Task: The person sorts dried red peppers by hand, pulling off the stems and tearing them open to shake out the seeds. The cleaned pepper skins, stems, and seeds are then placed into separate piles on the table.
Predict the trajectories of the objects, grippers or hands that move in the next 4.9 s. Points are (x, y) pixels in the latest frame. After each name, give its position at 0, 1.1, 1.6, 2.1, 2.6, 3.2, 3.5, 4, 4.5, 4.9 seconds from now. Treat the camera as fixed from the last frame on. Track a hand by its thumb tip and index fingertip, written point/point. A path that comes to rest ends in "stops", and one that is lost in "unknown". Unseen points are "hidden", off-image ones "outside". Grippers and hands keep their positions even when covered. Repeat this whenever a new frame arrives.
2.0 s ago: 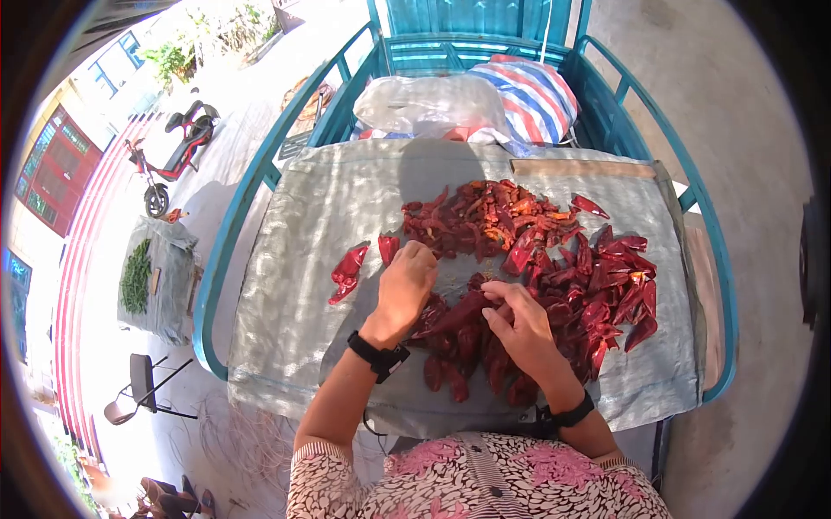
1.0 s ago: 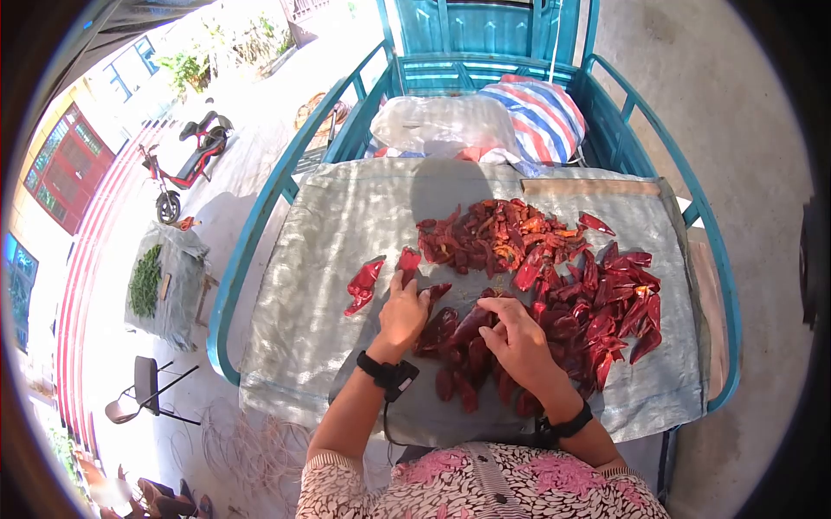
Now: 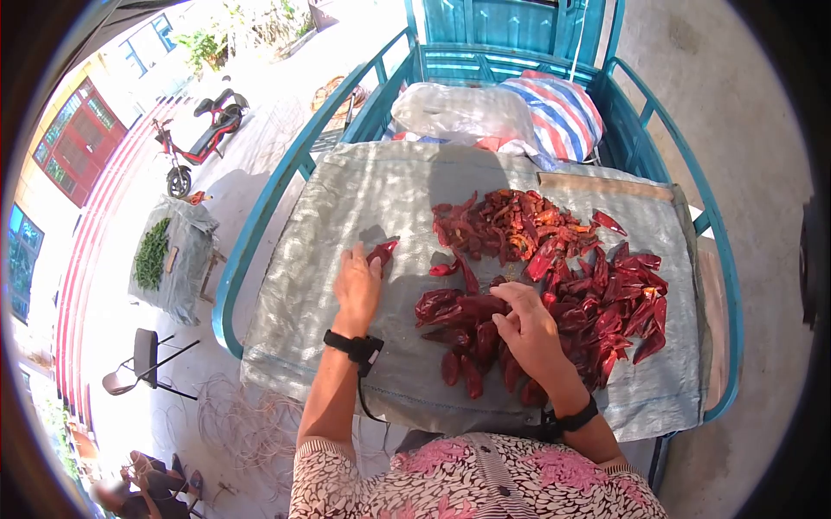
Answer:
small bright red pepper piece: hidden (373, 290) (400, 293) (414, 287) (379, 274) (395, 254) stops
left hand: (375, 264)/(362, 243) (366, 297)/(369, 288) (407, 311)/(394, 283) (435, 315)/(429, 292) (401, 304)/(393, 271) (410, 280)/(409, 269) (432, 268)/(439, 251) (438, 264)/(440, 254) (427, 274)/(432, 265) (449, 311)/(448, 295)
right hand: (498, 318)/(497, 289) (475, 324)/(469, 299) (492, 332)/(487, 308) (507, 343)/(503, 320) (573, 342)/(571, 323) (594, 339)/(590, 327) (587, 343)/(584, 333) (582, 336)/(578, 325) (581, 343)/(575, 332) (573, 356)/(568, 346)

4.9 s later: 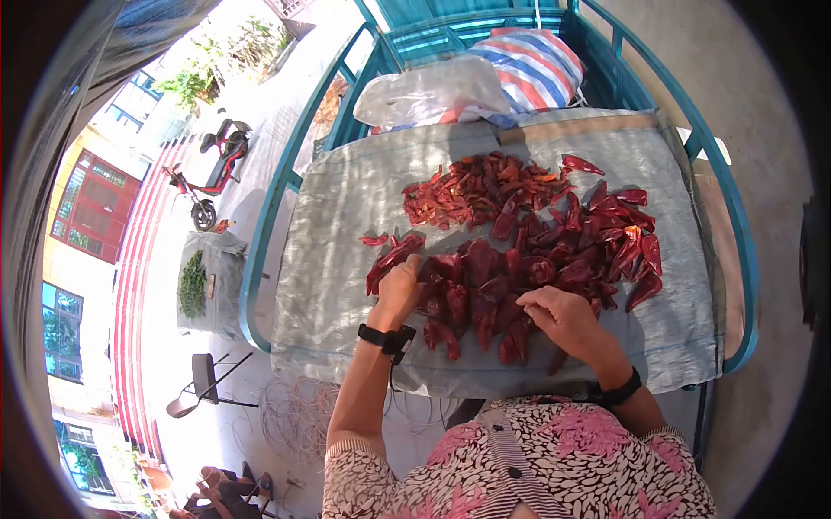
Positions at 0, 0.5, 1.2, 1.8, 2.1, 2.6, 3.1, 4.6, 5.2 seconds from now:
broad dried red pepper: hidden hidden hidden hidden hidden (431, 296) (431, 296) (408, 288) (394, 293)
left hand: (423, 281)/(420, 268) (396, 277)/(394, 261) (442, 288)/(444, 277) (442, 302)/(433, 282) (432, 318)/(424, 301) (407, 313)/(393, 309) (420, 289)/(417, 271) (407, 298)/(394, 268) (440, 320)/(431, 307)
right hand: (530, 310)/(522, 301) (527, 323)/(518, 314) (458, 299)/(455, 279) (472, 312)/(464, 297) (487, 314)/(480, 303) (475, 311)/(467, 302) (483, 309)/(475, 299) (466, 297)/(456, 278) (453, 304)/(452, 286)

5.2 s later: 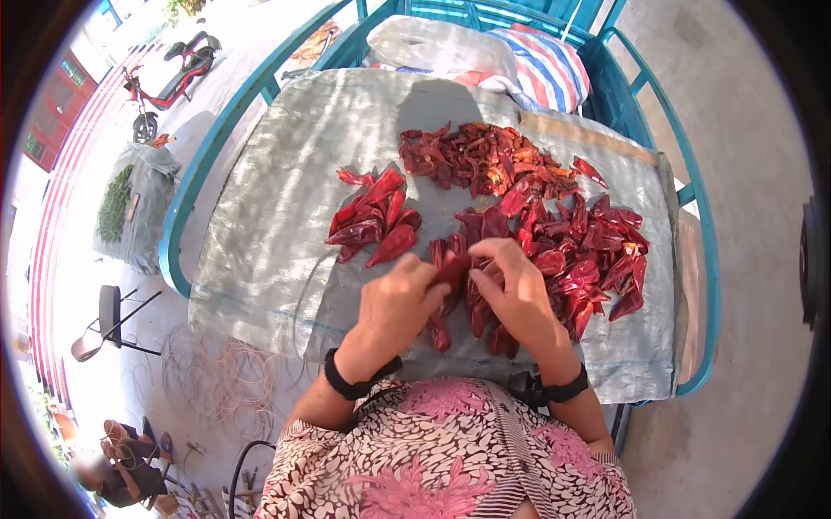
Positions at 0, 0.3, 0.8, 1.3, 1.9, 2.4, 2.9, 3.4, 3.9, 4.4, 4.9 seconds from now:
thin curved red pepper: (439, 333) (439, 331) (420, 317) (383, 273) (373, 283) (373, 283) hidden hidden hidden hidden hidden
stubby dark red pepper: (406, 320) (406, 320) (406, 320) (406, 320) (443, 310) hidden hidden hidden hidden hidden hidden
slim dark red pepper: hidden (422, 277) (422, 277) (422, 277) (422, 277) (428, 276) (412, 245) hidden hidden hidden hidden
tapered dark red pepper: hidden (438, 265) (438, 265) (438, 265) (438, 265) (438, 265) (438, 265) (442, 257) (456, 259) hidden hidden
left hand: (444, 293)/(433, 273) (375, 265)/(372, 244) (400, 310)/(411, 277) (363, 285)/(379, 262) (431, 311)/(427, 299) (420, 288)/(431, 276) (399, 255)/(403, 244) (435, 267)/(444, 263) (453, 281)/(446, 262) (448, 265)/(466, 254) (438, 279)/(450, 265)
right hand: (474, 275)/(477, 254) (440, 332)/(438, 308) (446, 333)/(444, 324) (482, 280)/(476, 261) (464, 310)/(459, 290) (487, 295)/(482, 282) (497, 295)/(494, 284) (499, 297)/(496, 285) (497, 293)/(493, 274) (503, 293)/(499, 284) (502, 291)/(501, 260)

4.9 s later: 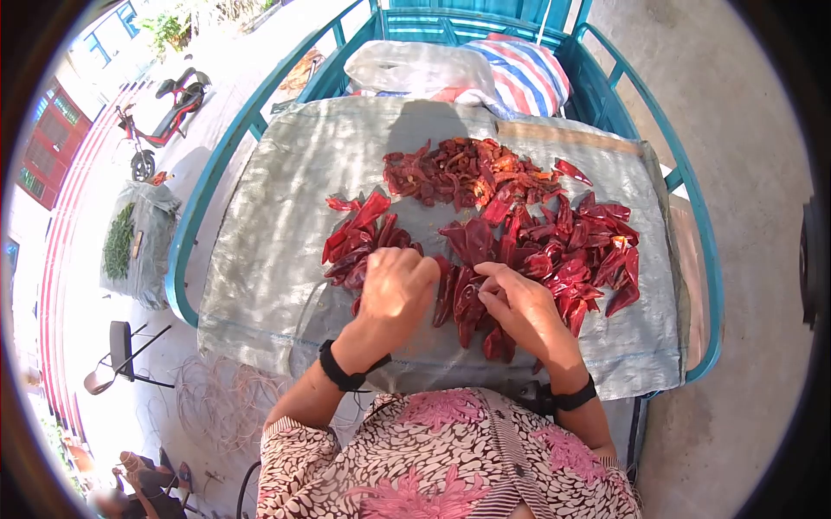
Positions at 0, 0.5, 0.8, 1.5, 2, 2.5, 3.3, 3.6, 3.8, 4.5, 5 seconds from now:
long dark red pepper: (445, 293) (445, 293) (445, 293) (445, 293) (445, 293) (445, 293) (445, 293) (445, 293) (445, 293) (446, 286) (432, 281)
wide dark red pepper: (479, 241) (479, 237) (474, 230) (417, 237) (417, 237) (417, 237) hidden hidden hidden hidden hidden
wrinkled dark red pepper: hidden hidden hidden (465, 291) (449, 282) hidden hidden hidden hidden hidden hidden
glossy dark red pepper: hidden hidden hidden (460, 241) (460, 241) (460, 241) (437, 241) (423, 237) (421, 238) hidden hidden
left hand: (425, 292)/(434, 278) (461, 244)/(487, 226) (458, 233)/(476, 216) (386, 250)/(391, 237) (428, 289)/(423, 279) (423, 290)/(430, 263) (433, 254)/(421, 228) (409, 244)/(394, 212) (413, 260)/(401, 225) (444, 319)/(428, 308) (432, 320)/(426, 315)
right hand: (486, 298)/(482, 268) (497, 293)/(493, 266) (505, 292)/(501, 266) (481, 295)/(475, 281) (482, 295)/(479, 275) (453, 272)/(460, 258) (463, 257)/(462, 241) (458, 249)/(455, 227) (455, 260)/(453, 243) (465, 263)/(466, 241) (453, 275)/(453, 258)

